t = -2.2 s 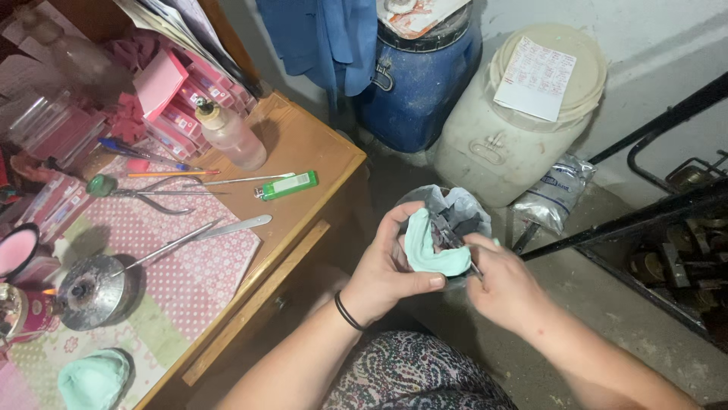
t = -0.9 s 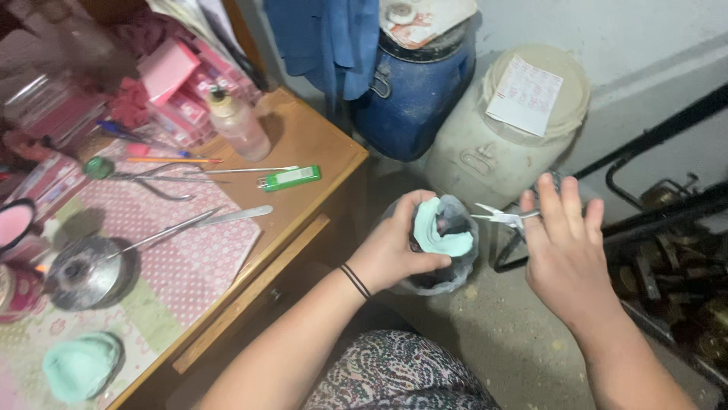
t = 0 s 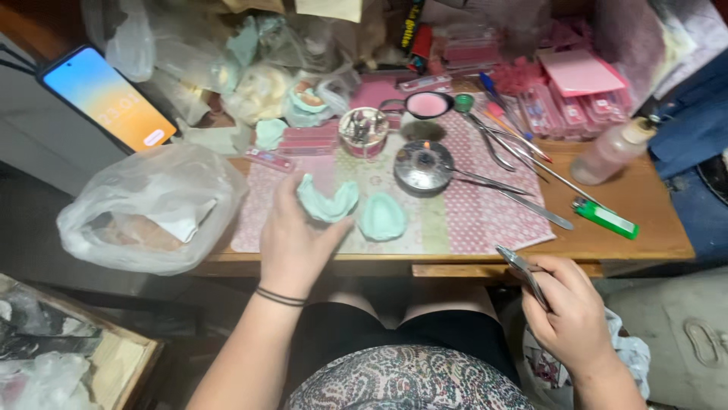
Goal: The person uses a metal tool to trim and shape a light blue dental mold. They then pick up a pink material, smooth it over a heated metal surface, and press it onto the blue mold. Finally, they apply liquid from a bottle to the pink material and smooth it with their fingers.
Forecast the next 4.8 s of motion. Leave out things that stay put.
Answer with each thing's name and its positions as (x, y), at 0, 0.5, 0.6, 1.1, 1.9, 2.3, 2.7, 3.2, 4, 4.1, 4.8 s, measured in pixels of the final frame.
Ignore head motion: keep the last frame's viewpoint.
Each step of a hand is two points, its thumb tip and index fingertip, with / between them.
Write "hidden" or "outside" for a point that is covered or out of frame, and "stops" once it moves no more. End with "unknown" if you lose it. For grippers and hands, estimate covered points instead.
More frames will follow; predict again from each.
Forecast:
light blue U-shaped dental mold: (328, 205) (255, 208) (255, 208) (255, 208) (255, 208) (255, 208) (255, 208) (232, 206) (166, 272) (168, 271) (191, 271)
small metal pliers: (520, 270) (509, 279) (507, 276) (470, 228) hidden hidden hidden hidden hidden hidden hidden
flat metal scalpel: (539, 210) (539, 210) (539, 210) (539, 210) (539, 210) (464, 165) (460, 188) (353, 206) (246, 254) (247, 255) (262, 253)
wooden desk drawer: (500, 271) (500, 271) (500, 271) (432, 235) (441, 280) (448, 239) (431, 227) stops
left hand: (352, 219)/(298, 173) (344, 231)/(297, 189) (338, 236)/(304, 197) (432, 305)/(441, 272) (478, 349)/(486, 325) (447, 299)/(456, 272) (274, 227)/(252, 153) (262, 235)/(246, 175) (230, 283)/(176, 237) (231, 283)/(180, 238) (250, 288)/(204, 236)
right hand: (531, 282)/(523, 277) (525, 296)/(515, 288) (524, 288)/(513, 285) (476, 244)/(452, 235) (469, 248)/(471, 245) (482, 180)/(479, 166) (491, 196)/(476, 188) (367, 221)/(355, 203) (249, 271)/(280, 265) (250, 271)/(280, 266) (267, 274)/(295, 261)

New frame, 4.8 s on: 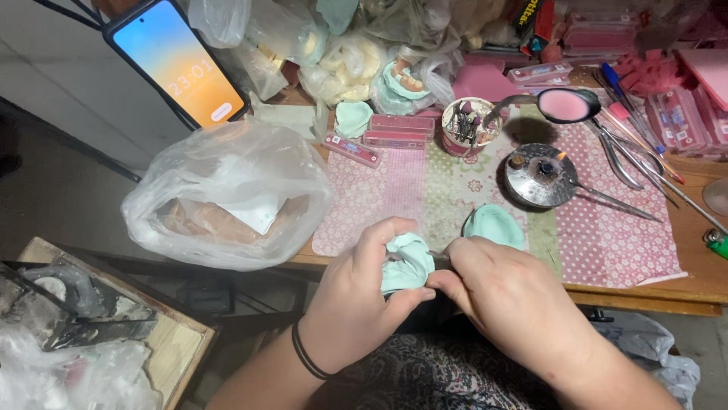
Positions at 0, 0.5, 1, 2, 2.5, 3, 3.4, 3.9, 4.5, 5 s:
light blue U-shaped dental mold: (406, 263) (417, 275) (412, 258) (413, 255) (432, 261) (433, 256) (435, 251) (428, 250) (424, 256) (428, 256)
flat metal scalpel: (440, 259) (442, 270) (475, 246) (462, 260) (465, 264) (466, 260) (461, 249) (454, 251) (456, 257) (455, 259)
left hand: (431, 293)/(406, 227) (438, 308)/(421, 240) (415, 278)/(391, 229) (412, 257)/(400, 231) (435, 271)/(422, 247) (437, 266)/(430, 240) (437, 256)/(429, 233) (435, 254)/(420, 234) (431, 261)/(421, 241) (437, 262)/(428, 243)
right hand: (434, 280)/(468, 278) (441, 293)/(469, 289) (481, 269)/(480, 252) (477, 282)/(484, 263) (444, 292)/(491, 285) (445, 283)/(492, 277) (447, 270)/(484, 269) (445, 265)/(473, 274) (438, 277)/(477, 269) (446, 279)/(480, 279)

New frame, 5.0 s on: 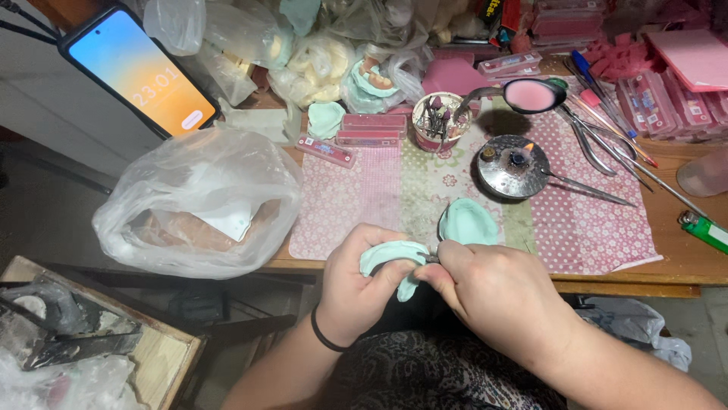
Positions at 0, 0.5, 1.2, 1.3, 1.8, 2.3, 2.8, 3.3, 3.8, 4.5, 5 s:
left hand: (410, 261)/(401, 241) (404, 260)/(392, 243) (404, 258)/(385, 243) (404, 257)/(385, 244) (405, 251)/(389, 236) (398, 251)/(387, 232) (401, 252)/(390, 234) (401, 249)/(392, 236) (405, 252)/(398, 239) (406, 253)/(400, 240) (411, 256)/(401, 242)
right hand: (424, 277)/(457, 274) (412, 274)/(459, 269) (416, 261)/(452, 267) (417, 262)/(451, 268) (422, 264)/(459, 271) (454, 270)/(463, 257) (441, 272)/(446, 275) (434, 266)/(450, 283) (437, 267)/(450, 284) (442, 270)/(457, 284) (443, 269)/(462, 283)

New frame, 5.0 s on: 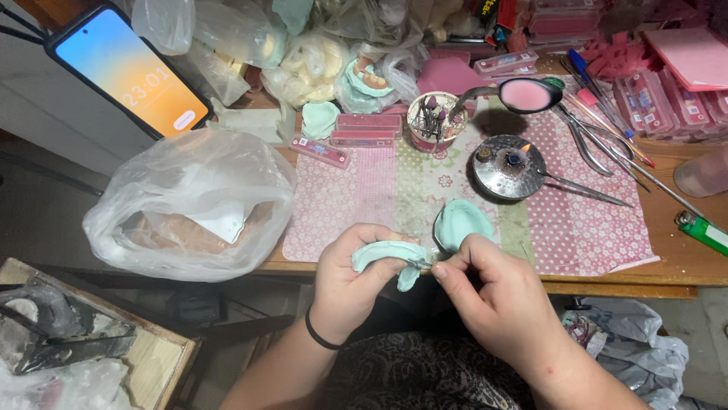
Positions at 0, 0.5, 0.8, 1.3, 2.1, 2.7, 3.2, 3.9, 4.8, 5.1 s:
light blue U-shaped dental mold: (396, 253) (398, 249) (398, 252) (392, 257) (391, 237) (386, 248) (388, 248) (375, 221) (376, 201) (376, 201)
light blue rounded dental mold: (463, 224) (463, 224) (463, 224) (463, 224) (463, 224) (463, 224) (463, 224) (463, 224) (482, 254) (472, 250)
flat metal scalpel: (427, 265) (431, 263) (425, 264) (422, 259) (496, 222) (423, 262) (426, 253) (542, 211) (517, 250) (567, 219)
left hand: (407, 258)/(397, 243) (402, 256)/(387, 239) (401, 259)/(386, 243) (400, 260)/(388, 247) (389, 254)/(385, 211) (390, 261)/(370, 239) (395, 259)/(372, 240) (370, 223)/(359, 178) (484, 269)/(479, 244) (460, 261)/(462, 239)
right hand: (440, 270)/(459, 285) (443, 268)/(454, 282) (438, 271)/(456, 287) (434, 268)/(450, 284) (492, 243)/(484, 231) (442, 280)/(440, 268) (440, 268)/(446, 264) (550, 228)/(548, 212) (493, 269)/(500, 248) (546, 233)/(522, 240)

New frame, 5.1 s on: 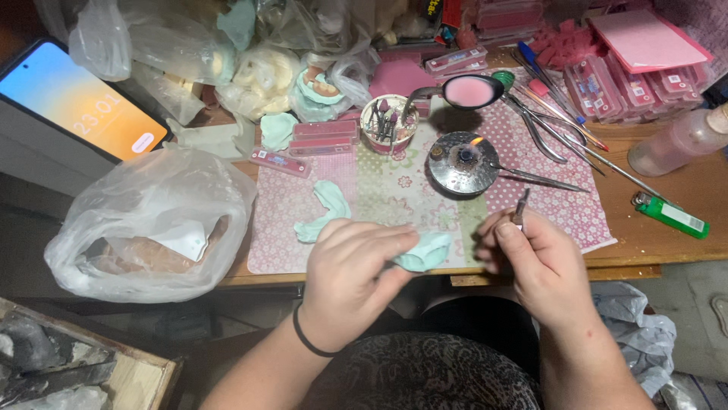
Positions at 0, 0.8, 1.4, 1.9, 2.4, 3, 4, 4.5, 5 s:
light blue rounded dental mold: (422, 251) (327, 234) (362, 246) (363, 250) (368, 250) (374, 252) (294, 249) (329, 247) (347, 270)
flat metal scalpel: (520, 211) (398, 241) (420, 247) (408, 250) (410, 248) (411, 247) (404, 181) (433, 247) (409, 273)
left hand: (413, 261)/(412, 240) (328, 244)/(311, 224) (361, 254)/(354, 231) (365, 258)/(356, 240) (365, 256)/(363, 230) (371, 259)/(369, 235) (299, 233)/(298, 230) (332, 255)/(340, 226) (344, 269)/(352, 256)
right hand: (500, 226)/(481, 235) (403, 256)/(394, 287) (441, 257)/(445, 247) (430, 260)/(440, 263) (431, 257)/(440, 262) (427, 255)/(440, 264) (400, 204)/(376, 208) (429, 258)/(414, 267) (430, 280)/(422, 272)

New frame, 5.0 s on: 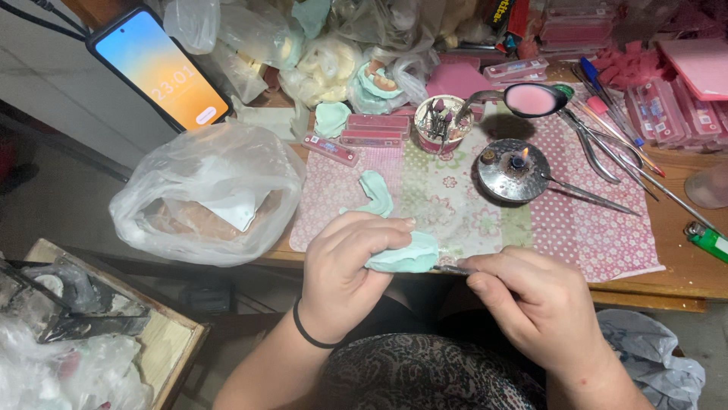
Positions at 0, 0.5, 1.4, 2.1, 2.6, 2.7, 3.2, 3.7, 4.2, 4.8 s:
light blue rounded dental mold: (405, 253) (410, 268) (416, 265) (418, 266) (414, 265) (414, 263) (416, 263) (418, 260) (420, 254) (426, 262)
flat metal scalpel: (454, 269) (472, 271) (454, 282) (452, 281) (449, 270) (449, 266) (453, 275) (450, 264) (455, 261) (459, 264)
left hand: (401, 252)/(406, 241) (412, 259)/(406, 254) (404, 258)/(424, 255) (409, 256)/(425, 249) (417, 259)/(424, 247) (417, 255)/(420, 245) (417, 258)/(424, 246) (423, 253)/(423, 245) (417, 246)/(426, 237) (421, 251)/(433, 246)
right hand: (476, 278)/(467, 270) (487, 281)/(487, 279) (471, 284)/(468, 289) (466, 283)/(467, 293) (462, 276)/(465, 283) (461, 273)/(470, 281) (470, 279)/(474, 289) (463, 271)/(467, 280) (474, 267)/(476, 274) (466, 266)/(474, 273)

